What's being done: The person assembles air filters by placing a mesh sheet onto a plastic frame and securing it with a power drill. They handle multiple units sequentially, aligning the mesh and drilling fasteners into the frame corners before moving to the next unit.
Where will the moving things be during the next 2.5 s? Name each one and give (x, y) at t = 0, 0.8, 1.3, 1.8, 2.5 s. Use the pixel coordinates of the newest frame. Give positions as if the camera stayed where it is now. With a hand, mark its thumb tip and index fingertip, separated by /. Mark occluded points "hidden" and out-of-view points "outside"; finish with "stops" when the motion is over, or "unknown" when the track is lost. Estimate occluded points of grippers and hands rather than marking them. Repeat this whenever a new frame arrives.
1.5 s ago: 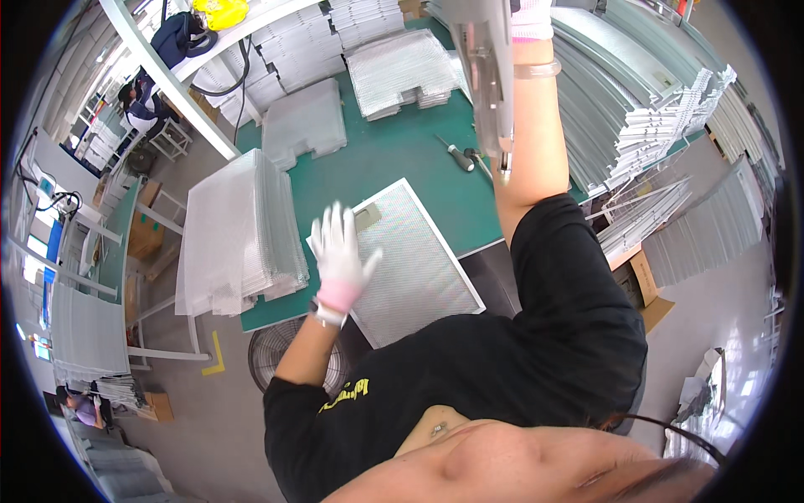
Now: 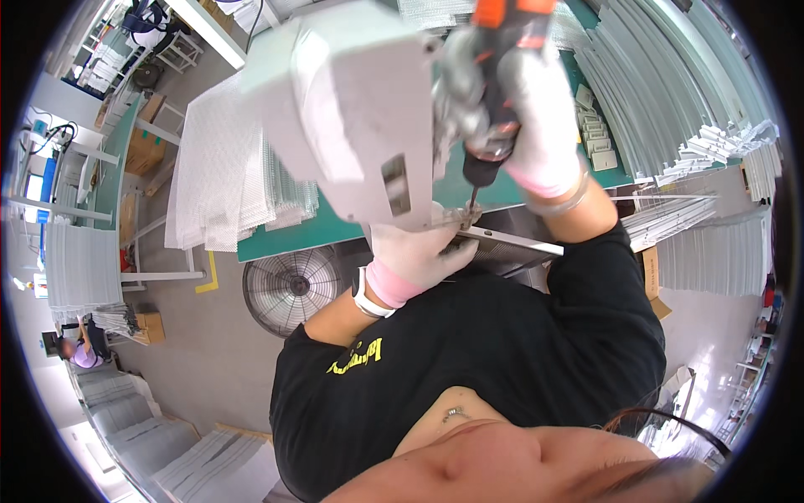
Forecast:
white-framed mesh air filter: (475, 249) (478, 248) (434, 181) (431, 164) hidden
orange and black power drill with grey attachment: (433, 107) (457, 105) hidden hidden outside
left hand: (467, 240)/(465, 216) (471, 238)/(477, 206) (432, 108)/(414, 96) (445, 84)/(422, 67) (243, 247)/(221, 197)
right hand: (537, 33)/(470, 33) (568, 68)/(497, 35) unknown

